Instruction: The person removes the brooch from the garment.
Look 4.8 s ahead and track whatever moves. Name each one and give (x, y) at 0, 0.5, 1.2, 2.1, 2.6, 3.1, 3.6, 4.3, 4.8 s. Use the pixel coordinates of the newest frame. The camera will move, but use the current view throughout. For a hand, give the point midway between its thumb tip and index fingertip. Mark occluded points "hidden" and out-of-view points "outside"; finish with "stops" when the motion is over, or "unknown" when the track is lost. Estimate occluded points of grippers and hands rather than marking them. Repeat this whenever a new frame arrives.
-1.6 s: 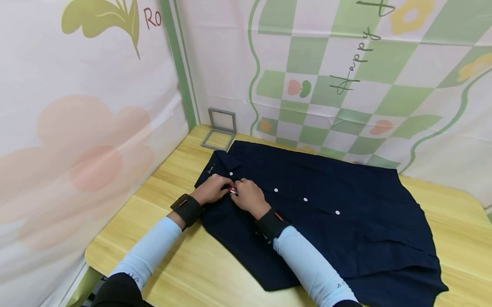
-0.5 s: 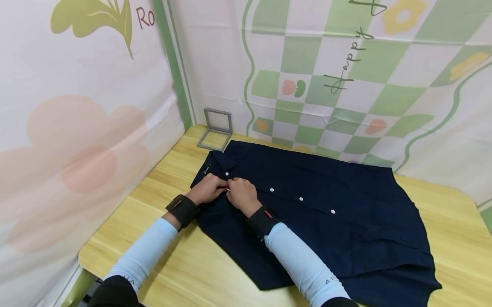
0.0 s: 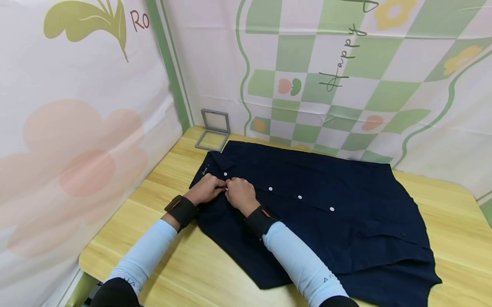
left hand: (235, 189) (235, 189) (235, 189) (236, 190) (239, 193) (239, 196) (236, 196) (240, 197) (240, 198)
right hand: (237, 191) (237, 190) (237, 190) (238, 191) (245, 189) (248, 189) (242, 193) stops

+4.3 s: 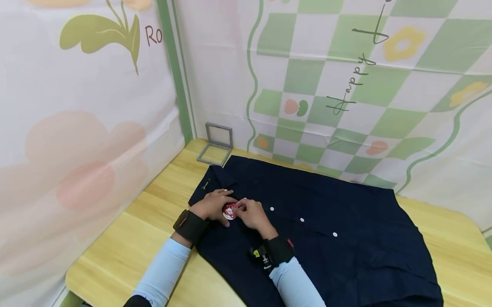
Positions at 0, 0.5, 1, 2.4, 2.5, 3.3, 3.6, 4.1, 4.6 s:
round red and white brooch: (230, 211) (229, 210) (230, 210) (235, 214) (236, 213) (272, 197) (276, 195) (284, 195) (285, 195)
left hand: (242, 214) (241, 214) (241, 213) (240, 213) (240, 213) (240, 214) (247, 207) (287, 193) (296, 198)
right hand: (242, 210) (242, 209) (242, 209) (246, 212) (248, 212) (285, 196) (290, 195) (297, 195) (299, 195)

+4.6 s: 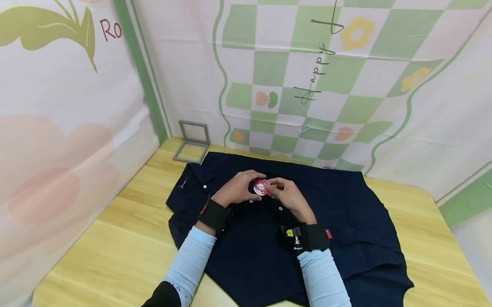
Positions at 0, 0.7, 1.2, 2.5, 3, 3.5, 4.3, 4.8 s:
round red and white brooch: (261, 187) (260, 184) (260, 182) (263, 180) stops

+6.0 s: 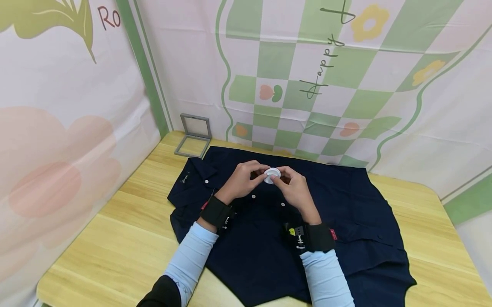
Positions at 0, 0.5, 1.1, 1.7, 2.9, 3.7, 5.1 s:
round red and white brooch: (272, 176) (272, 175) (272, 176) (272, 176) (272, 174) (281, 183) (266, 179)
left hand: (277, 173) (277, 173) (276, 173) (276, 174) (277, 175) (285, 185) (263, 182)
right hand: (279, 174) (279, 174) (279, 174) (280, 174) (292, 177) (292, 180) (281, 177)

